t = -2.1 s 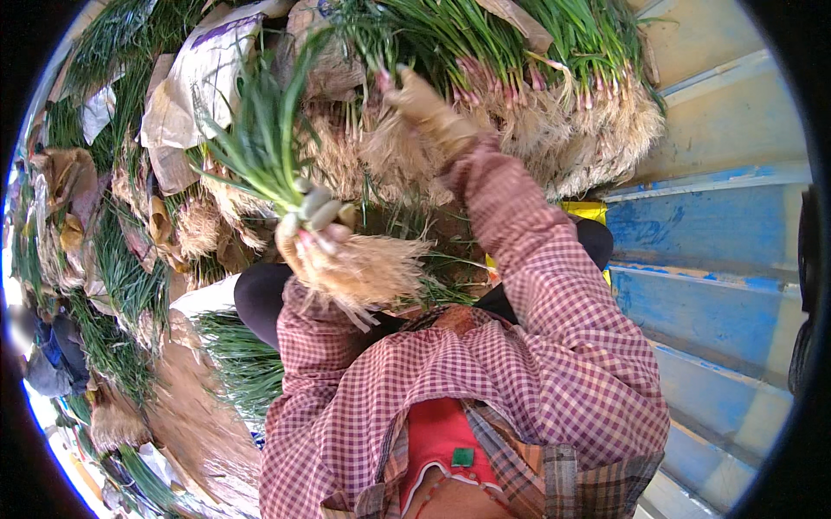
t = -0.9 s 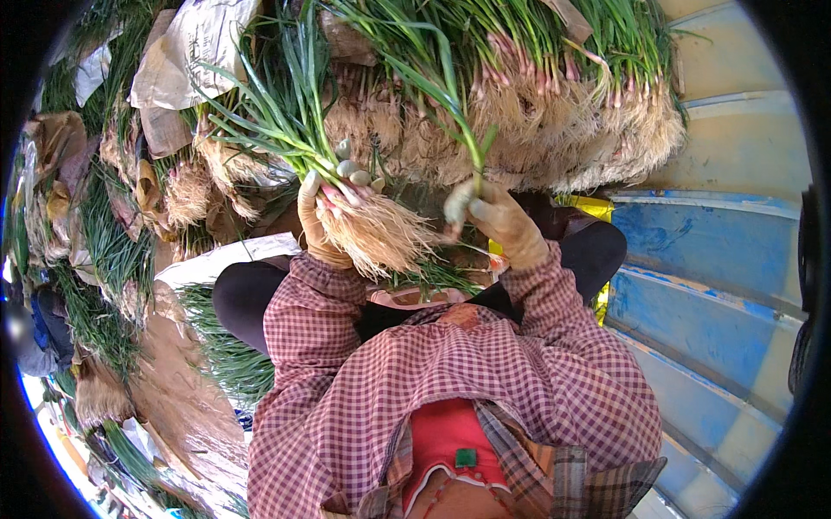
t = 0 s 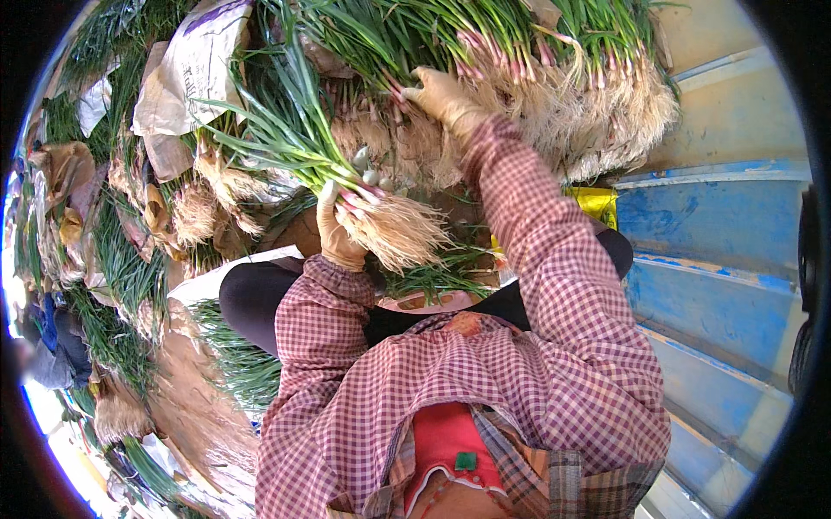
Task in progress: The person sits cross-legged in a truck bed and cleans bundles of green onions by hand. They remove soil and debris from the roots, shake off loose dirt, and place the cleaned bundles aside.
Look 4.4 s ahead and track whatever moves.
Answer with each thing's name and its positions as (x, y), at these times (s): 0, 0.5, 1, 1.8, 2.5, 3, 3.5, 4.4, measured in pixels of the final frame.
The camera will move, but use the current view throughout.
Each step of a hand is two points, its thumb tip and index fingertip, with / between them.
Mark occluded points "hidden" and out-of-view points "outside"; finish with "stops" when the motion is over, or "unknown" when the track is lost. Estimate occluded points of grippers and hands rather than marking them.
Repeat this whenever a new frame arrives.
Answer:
large bunch of green onions: (331, 169) (347, 174) (347, 185) (342, 187) (307, 187) (329, 181) (334, 177) (325, 193)
left hand: (330, 183)/(360, 161) (368, 186)/(386, 175) (357, 201)/(372, 190) (352, 210)/(377, 192) (306, 207)/(331, 172) (346, 194)/(363, 175) (352, 186)/(371, 171) (324, 207)/(344, 191)
right hand: (405, 83)/(414, 77) (388, 159)/(385, 156) (387, 148)/(380, 152) (363, 175)/(347, 180) (410, 190)/(416, 171) (422, 100)/(422, 97) (358, 153)/(353, 114) (355, 171)/(360, 189)

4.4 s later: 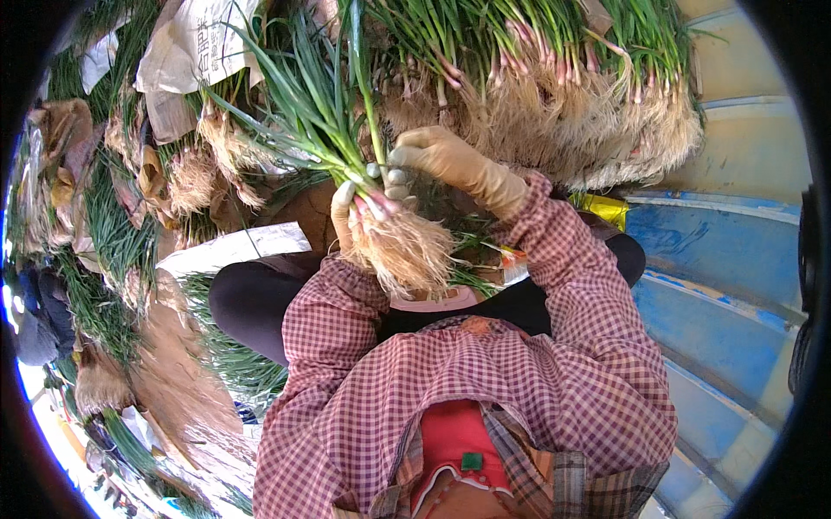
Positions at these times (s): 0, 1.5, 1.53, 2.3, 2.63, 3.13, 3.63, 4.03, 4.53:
large bunch of green onions: (353, 166) (343, 168) (344, 168) (366, 161) (369, 159) (370, 162) (364, 174) (368, 171) (376, 161)
left hand: (350, 182)/(375, 168) (340, 189)/(368, 163) (342, 188)/(370, 164) (375, 178)/(400, 158) (376, 175)/(399, 156) (395, 176)/(413, 159) (362, 194)/(386, 175) (363, 199)/(382, 186) (374, 186)/(403, 168)
right hand: (392, 148)/(392, 168) (525, 86)/(514, 82) (523, 90)/(511, 84) (554, 126)/(543, 124) (485, 139)/(491, 119) (462, 156)/(458, 149) (426, 132)/(420, 134) (402, 154)/(396, 165) (455, 79)/(465, 75)

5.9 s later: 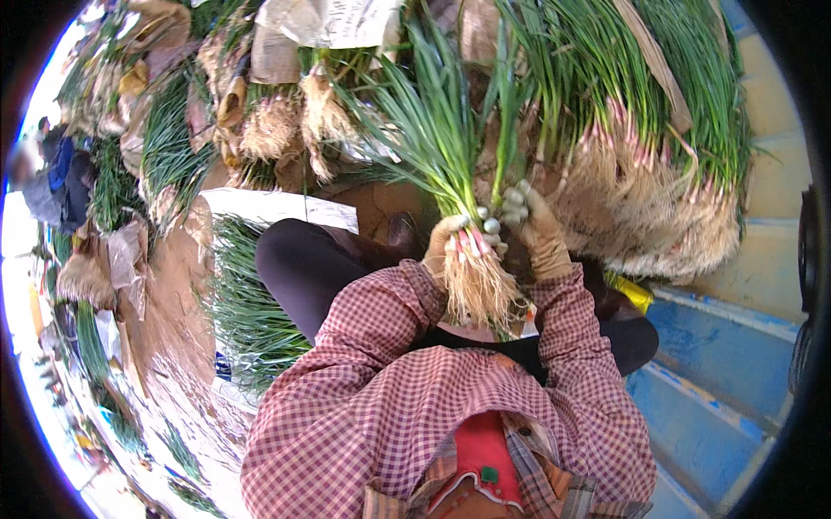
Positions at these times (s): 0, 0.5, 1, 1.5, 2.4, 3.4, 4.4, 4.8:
large bunch of green onions: (457, 195) (452, 198) (462, 194) (467, 198) (476, 181) (465, 188) (447, 197) (466, 198)
left hand: (461, 220)/(483, 212) (455, 221)/(478, 217) (467, 217)/(489, 212) (461, 212)/(492, 208) (477, 203)/(500, 201) (470, 208)/(492, 203) (432, 212)/(467, 199) (454, 214)/(485, 207)
right hand: (522, 180)/(512, 182) (508, 241)/(518, 234) (491, 224)/(498, 223) (539, 203)/(543, 195) (515, 219)/(517, 204) (531, 226)/(540, 198) (540, 219)/(536, 217) (517, 205)/(520, 201)

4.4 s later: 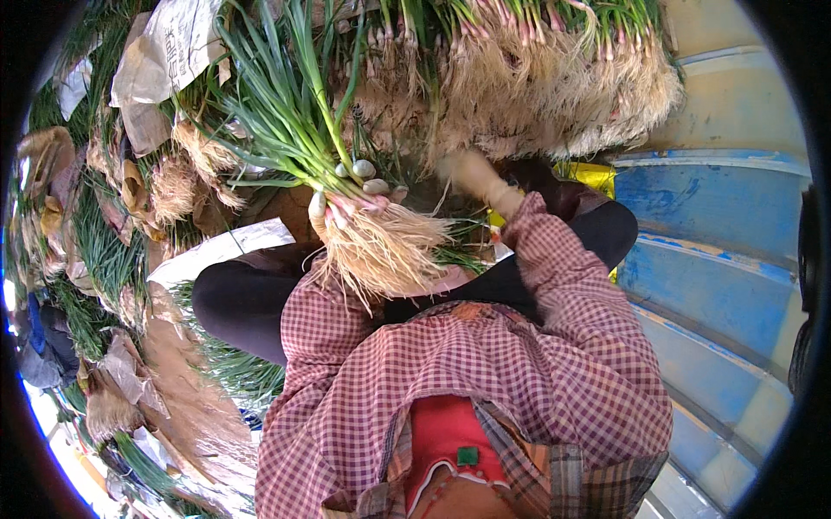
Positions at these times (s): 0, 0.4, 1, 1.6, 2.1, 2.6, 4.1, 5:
large bunch of green onions: (325, 173) (348, 162) (344, 150) (360, 154) (360, 160) (312, 178) (320, 152) (354, 141)
left hand: (318, 194)/(346, 164) (343, 184)/(375, 160) (342, 173)/(373, 146) (367, 177)/(397, 166) (366, 185)/(394, 175) (314, 215)/(336, 187) (316, 171)/(348, 126) (357, 163)/(385, 152)
right hand: (449, 143)/(445, 142) (419, 139)/(422, 134) (453, 129)/(458, 119) (447, 171)/(445, 161) (406, 119)/(394, 123) (480, 174)/(479, 175) (464, 167)/(460, 158) (394, 118)/(390, 126)

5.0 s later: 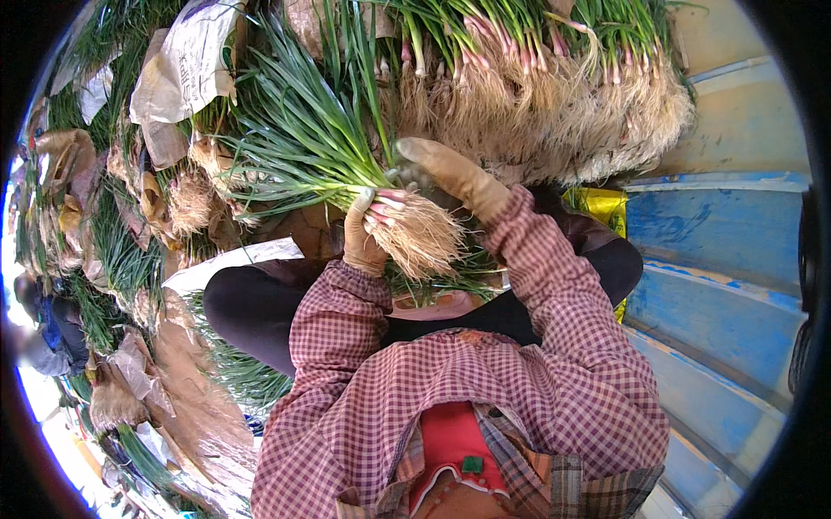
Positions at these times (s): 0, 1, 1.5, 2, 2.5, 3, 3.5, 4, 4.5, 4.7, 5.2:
large bunch of green onions: (358, 173) (358, 165) (223, 140) (212, 422) (300, 372) (297, 380) (297, 380) (297, 380) hidden hidden hidden
small bunch of green onions: hidden hidden hidden hidden hidden hidden hidden (416, 45) (429, 58) (379, 116) (208, 194)
left hand: (361, 195)/(389, 183) (367, 170)/(391, 161) (180, 141)/(200, 119) (181, 435)/(180, 423) (323, 364)/(329, 357) (357, 375)/(350, 384) (351, 367)/(344, 364) (314, 373)/(313, 367) (248, 298)/(246, 269) (389, 163)/(401, 154) (302, 226)/(345, 191)
right hand: (398, 149)/(395, 156) (397, 229)/(421, 169) (555, 171)/(544, 166) (448, 178)/(437, 163) (459, 185)/(454, 184) (463, 205)/(458, 205) (427, 224)/(422, 207) (434, 128)/(432, 117) (441, 103)/(439, 103) (404, 203)/(409, 186) (411, 85)/(438, 52)

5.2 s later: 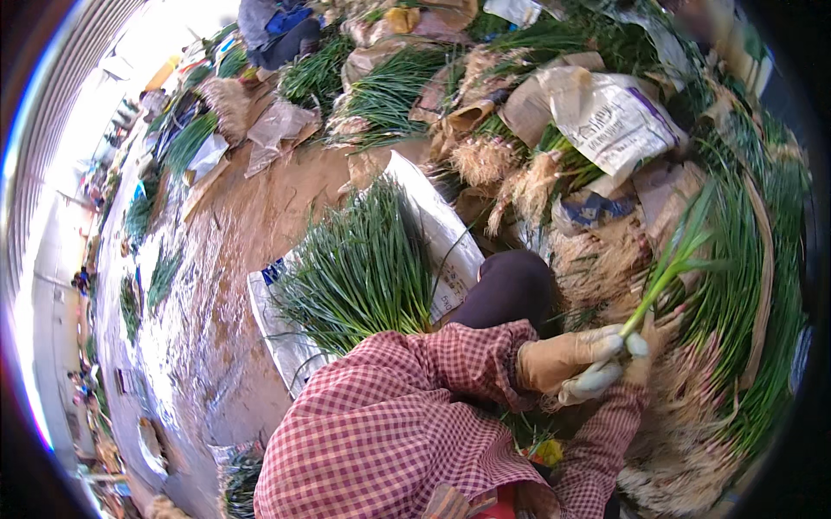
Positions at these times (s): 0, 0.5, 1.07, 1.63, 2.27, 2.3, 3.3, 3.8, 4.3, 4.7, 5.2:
small bunch of green onions: (653, 292) (633, 264) (646, 314) (641, 334) (638, 352) (637, 351) (622, 299) (605, 322) (605, 323) (595, 319) (603, 270)
left hand: (613, 336)/(641, 353) (636, 294)/(638, 302) (631, 326)/(633, 336) (613, 344)/(612, 360) (600, 374)/(597, 384) (600, 373)/(597, 383) (604, 324)/(609, 323) (588, 348)/(592, 346) (575, 343)/(581, 338) (571, 337)/(578, 335) (564, 288)/(579, 290)
right hand: (650, 311)/(679, 314) (654, 342)/(660, 329) (596, 367)/(606, 355) (626, 350)/(623, 335) (636, 354)/(631, 332) (637, 353)/(634, 333) (585, 352)/(589, 348) (613, 334)/(609, 327) (621, 353)/(623, 350) (603, 327)/(597, 325) (540, 376)/(544, 373)

